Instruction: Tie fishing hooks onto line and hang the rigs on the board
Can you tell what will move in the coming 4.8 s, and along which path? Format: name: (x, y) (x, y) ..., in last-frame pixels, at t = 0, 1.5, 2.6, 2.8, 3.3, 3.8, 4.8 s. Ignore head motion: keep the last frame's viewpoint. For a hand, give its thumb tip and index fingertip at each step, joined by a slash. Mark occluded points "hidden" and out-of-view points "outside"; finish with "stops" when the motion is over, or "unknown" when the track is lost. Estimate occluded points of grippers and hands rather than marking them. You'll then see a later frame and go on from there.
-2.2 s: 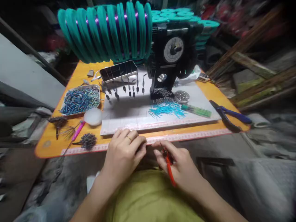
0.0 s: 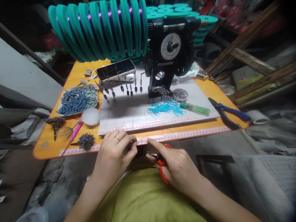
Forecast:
red-handled scissors: (161, 160) (177, 154) (155, 170) (154, 170) (160, 165) (168, 173) (167, 169)
left hand: (133, 141)/(135, 143) (127, 153)/(129, 156) (135, 153)/(137, 155) (136, 152)/(138, 154) (95, 159)/(94, 158) (100, 155)/(99, 150) (144, 159)/(148, 156)
right hand: (156, 157)/(151, 142) (169, 145)/(163, 139) (137, 176)/(147, 168) (138, 174)/(148, 171) (145, 164)/(146, 137) (155, 170)/(152, 155) (153, 163)/(149, 161)

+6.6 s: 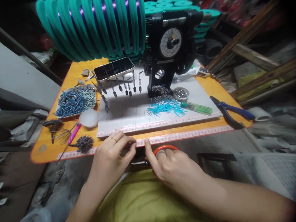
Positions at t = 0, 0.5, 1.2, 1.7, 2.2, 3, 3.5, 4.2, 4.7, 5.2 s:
red-handled scissors: (156, 158) (156, 157) (162, 175) (152, 175) (153, 174) (151, 177) (155, 168) (183, 186) (160, 170) (163, 168)
left hand: (133, 143)/(135, 144) (133, 145)/(135, 144) (133, 148)/(135, 149) (131, 158)/(133, 161) (131, 158)/(135, 160) (104, 143)/(101, 140) (133, 166)/(135, 170) (158, 172)/(160, 166) (142, 160)/(146, 158) (137, 141)/(138, 144)
right hand: (164, 159)/(150, 142) (162, 159)/(150, 141) (146, 182)/(149, 157) (134, 182)/(142, 169) (138, 177)/(147, 177) (136, 181)/(138, 169) (134, 168)/(132, 156) (167, 171)/(161, 168) (153, 163)/(144, 158) (155, 159)/(147, 152)

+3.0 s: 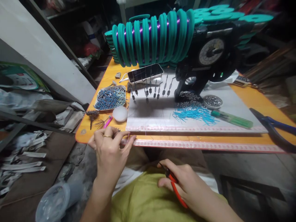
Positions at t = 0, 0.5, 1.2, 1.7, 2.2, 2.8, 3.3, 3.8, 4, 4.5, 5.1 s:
red-handled scissors: (173, 180) (180, 171) (213, 196) (186, 173) (189, 172) (186, 166) (184, 158) (186, 159) (185, 162) (183, 165) (178, 179)
left hand: (132, 137)/(130, 133) (158, 162)/(161, 166) (184, 174)/(186, 169) (167, 159)/(172, 157) (162, 140)/(163, 144) (166, 140)/(166, 142) (161, 144)/(162, 144) (161, 144)/(163, 144) (160, 143)/(162, 144) (159, 143)/(160, 145) (159, 148)/(162, 149)
right hand: (157, 178)/(157, 169) (161, 164)/(153, 155) (193, 177)/(187, 172) (178, 165)/(169, 158) (180, 161)/(172, 153) (180, 160)/(174, 142) (189, 162)/(177, 143) (190, 162)/(179, 144) (191, 164)/(178, 145) (190, 164)/(178, 143) (164, 180)/(165, 166)

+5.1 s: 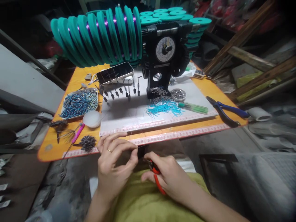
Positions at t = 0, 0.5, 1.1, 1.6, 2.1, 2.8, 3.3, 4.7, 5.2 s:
red-handled scissors: (155, 173) (149, 169) (151, 170) (157, 164) (154, 165) (153, 174) (155, 167) (163, 161) (157, 159)
left hand: (133, 147)/(135, 149) (130, 153)/(132, 153) (131, 153)/(134, 155) (86, 156)/(84, 150) (106, 150)/(105, 147) (93, 158)/(96, 153) (126, 172)/(126, 172) (142, 139)/(142, 141) (139, 142)/(141, 137)
right hand: (141, 178)/(145, 162) (131, 175)/(140, 166) (133, 173)/(143, 172) (140, 166)/(143, 145) (140, 167)/(140, 145) (138, 176)/(135, 154) (126, 168)/(133, 167) (158, 155)/(150, 141) (155, 152)/(150, 138)

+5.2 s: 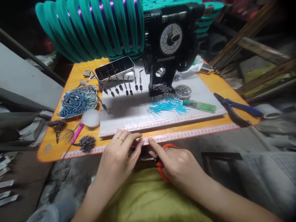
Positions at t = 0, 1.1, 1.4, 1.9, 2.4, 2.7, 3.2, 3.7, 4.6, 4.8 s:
red-handled scissors: (160, 162) (159, 157) (157, 159) (159, 172) (154, 170) (153, 170) (156, 171) (155, 173) (171, 178) (181, 177)
left hand: (141, 143)/(143, 138) (135, 144)/(138, 143) (135, 144)/(138, 145) (134, 151)/(137, 153) (132, 155)/(135, 156) (132, 154)/(135, 157) (72, 136)/(76, 131) (84, 129)/(83, 131) (145, 177)/(156, 172) (154, 167)/(160, 164)
right hand: (157, 154)/(153, 139) (164, 158)/(151, 141) (165, 158)/(152, 142) (143, 180)/(153, 167) (136, 176)/(145, 169) (136, 175)/(148, 172) (140, 176)/(143, 166) (139, 175)/(141, 166) (148, 179)/(147, 174) (159, 175)/(160, 172)

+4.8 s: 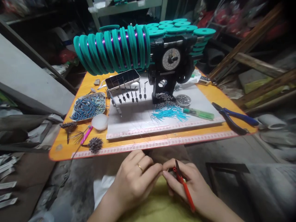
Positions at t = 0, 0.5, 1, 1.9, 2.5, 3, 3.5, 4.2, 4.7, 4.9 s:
red-handled scissors: (182, 181) (171, 169) (174, 167) (161, 163) (161, 157) (159, 162) (158, 174) (155, 173) (194, 171) (242, 124)
left hand: (157, 169)/(162, 166) (150, 159)/(153, 156) (149, 144)/(149, 145) (139, 148)/(142, 146) (138, 149)/(142, 146) (140, 146)/(141, 146) (137, 153)/(140, 155) (135, 157)/(138, 159) (126, 160)/(131, 152) (127, 163)/(126, 152)
right hand: (161, 178)/(162, 176) (157, 161)/(152, 160) (163, 158)/(155, 149) (160, 157)/(155, 144) (165, 160)/(157, 144) (166, 159)/(154, 145) (145, 175)/(147, 163) (140, 172)/(148, 173) (200, 172)/(182, 152) (246, 131)/(246, 108)

